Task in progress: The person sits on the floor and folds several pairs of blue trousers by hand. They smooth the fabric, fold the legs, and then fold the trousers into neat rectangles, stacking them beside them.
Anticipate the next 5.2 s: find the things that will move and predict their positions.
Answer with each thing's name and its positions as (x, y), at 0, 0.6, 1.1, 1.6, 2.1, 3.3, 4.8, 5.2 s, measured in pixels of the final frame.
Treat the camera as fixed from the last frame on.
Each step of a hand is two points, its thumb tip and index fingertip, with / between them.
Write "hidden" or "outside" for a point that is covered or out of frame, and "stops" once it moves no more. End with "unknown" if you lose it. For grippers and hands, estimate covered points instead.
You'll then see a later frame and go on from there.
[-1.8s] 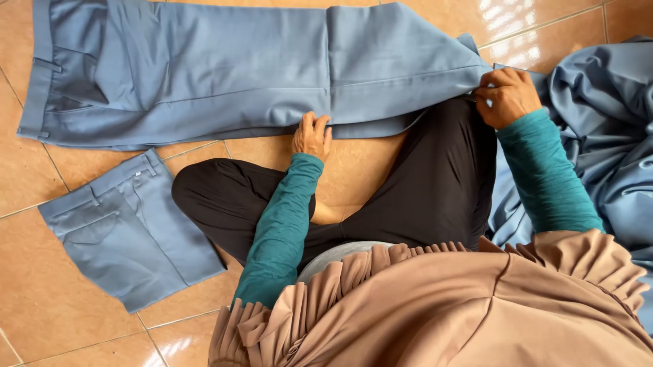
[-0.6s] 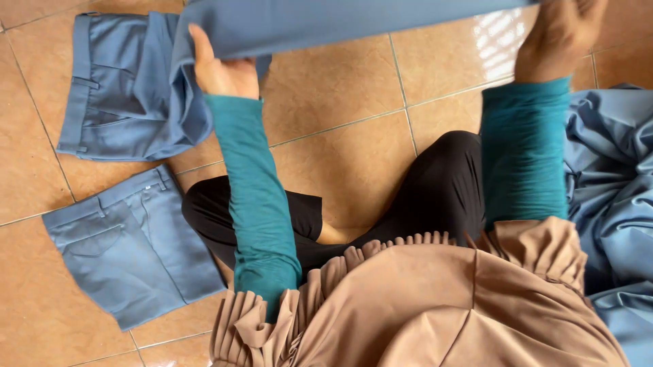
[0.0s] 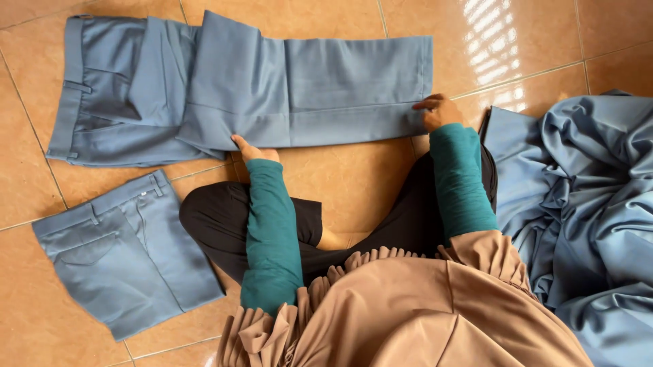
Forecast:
blue trousers: (240, 94) (252, 95) (261, 100) (260, 96) (255, 99) (308, 100) (283, 95) (283, 96)
left hand: (230, 134)/(245, 137) (256, 131)/(264, 150) (343, 88)/(341, 66) (347, 102)/(338, 76) (326, 109)/(314, 88) (421, 97)/(420, 85) (358, 97)/(353, 76) (313, 90)/(301, 69)
right hand: (427, 114)/(413, 107) (418, 103)/(444, 79) (352, 86)/(353, 64) (384, 82)/(397, 59) (429, 95)/(460, 71) (482, 31)/(494, 11) (373, 84)/(376, 65) (412, 77)/(422, 56)

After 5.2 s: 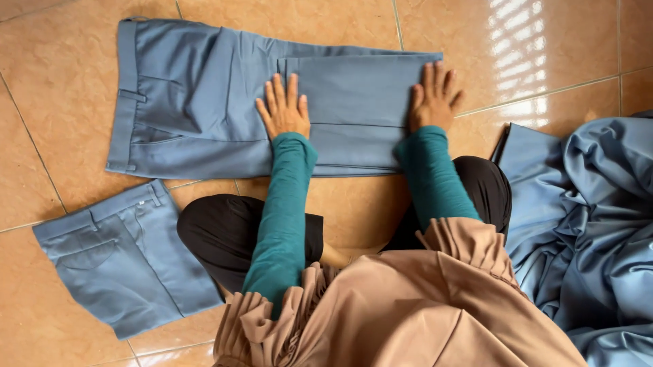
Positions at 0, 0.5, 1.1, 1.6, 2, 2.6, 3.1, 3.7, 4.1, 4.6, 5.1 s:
blue trousers: (276, 104) (269, 110) (348, 89) (355, 97) (355, 99) (336, 93) (342, 91) (350, 97) (336, 106) (313, 119) (314, 108)
left hand: (307, 98)/(295, 76) (333, 119)/(322, 96) (306, 89)/(287, 72) (240, 72)/(218, 67) (205, 62)/(205, 84) (178, 45)/(179, 46) (212, 88)/(196, 84) (210, 144)/(199, 150) (194, 151)/(199, 152) (178, 160)/(173, 151) (165, 153)/(179, 156)
right hand: (414, 87)/(426, 65) (363, 122)/(365, 98) (463, 96)/(456, 67) (333, 92)/(336, 67) (342, 71)/(353, 46) (331, 17)/(341, 25) (332, 41)/(334, 23) (306, 123)/(303, 95) (252, 151)/(230, 135) (233, 110)/(241, 117) (301, 119)/(304, 95)

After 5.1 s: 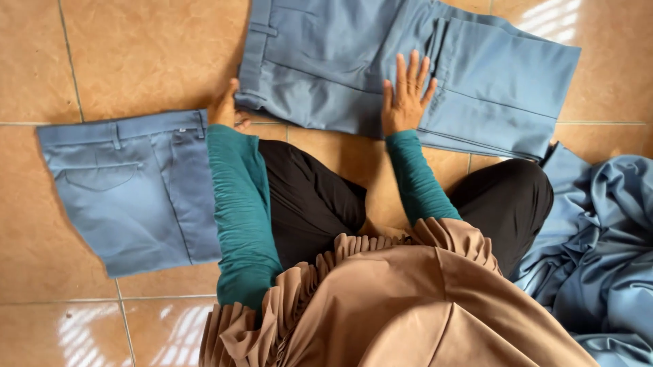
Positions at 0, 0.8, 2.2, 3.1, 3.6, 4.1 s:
blue trousers: (403, 73) (410, 68) (427, 80) (376, 86) (391, 87) (404, 96)
left hand: (233, 78)/(233, 88) (279, 72)/(259, 53) (423, 156)/(421, 110) (415, 159)/(403, 164) (396, 133)/(399, 137) (338, 88)/(330, 89)
right hand: (382, 82)/(395, 57) (500, 94)/(517, 82) (571, 132)/(568, 121) (432, 116)/(436, 95) (430, 136)/(428, 124) (460, 149)/(449, 148)

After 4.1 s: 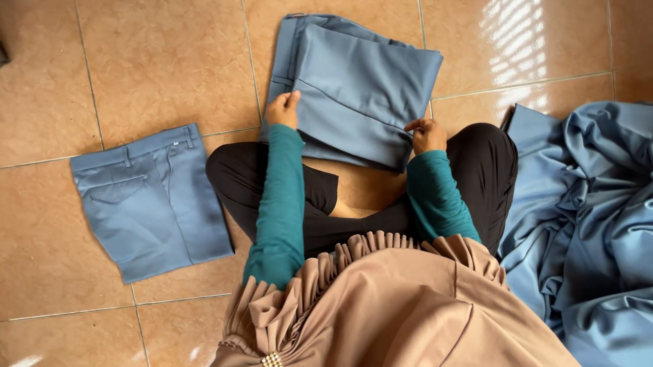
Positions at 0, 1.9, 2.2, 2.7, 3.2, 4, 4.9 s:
blue trousers: (355, 92) (337, 85) (348, 86) (352, 88) (347, 89) (344, 89) (350, 95)
right hand: (418, 129)/(407, 130) (381, 162)/(388, 163) (390, 105)/(393, 88) (392, 99)/(406, 81) (413, 58)/(424, 41) (367, 99)/(378, 76) (388, 159)/(378, 117)

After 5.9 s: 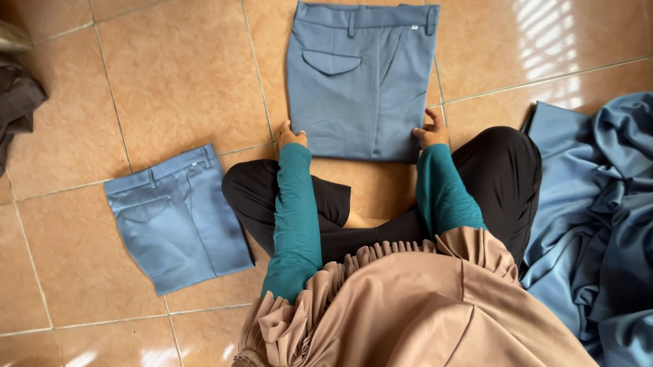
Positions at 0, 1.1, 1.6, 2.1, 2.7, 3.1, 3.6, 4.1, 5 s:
blue trousers: (360, 84) (366, 89) (366, 89) (366, 82) (379, 87) (383, 86) (360, 66) (179, 149) (169, 227)
left hand: (301, 130)/(289, 120) (344, 113)/(335, 93) (358, 72)/(349, 51) (369, 70)/(356, 46) (319, 96)/(294, 92) (334, 93)/(318, 103) (301, 69)/(301, 77) (130, 153)/(97, 174) (140, 223)/(107, 236)
right hand: (412, 130)/(427, 108) (402, 110)/(418, 91) (386, 71)/(403, 48) (382, 61)/(399, 37) (431, 59)/(456, 34) (421, 68)/(441, 62) (401, 42)/(412, 38) (196, 116)/(199, 100) (204, 181)/(198, 152)

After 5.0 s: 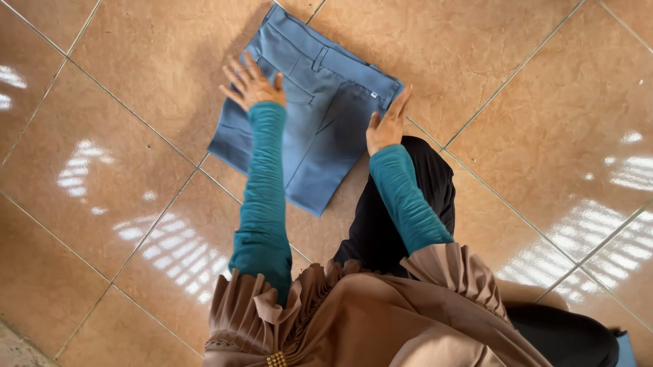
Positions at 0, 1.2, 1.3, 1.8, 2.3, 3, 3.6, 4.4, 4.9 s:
left hand: (279, 76)/(245, 54) (387, 102)/(372, 83) (419, 103)/(404, 81) (508, 151)/(504, 127) (579, 209)/(576, 186) outside outside outside outside
right hand: (374, 112)/(406, 88) (397, 105)/(415, 81) (429, 106)/(449, 85) (509, 155)/(533, 145) (575, 212)/(597, 212) outside outside outside outside

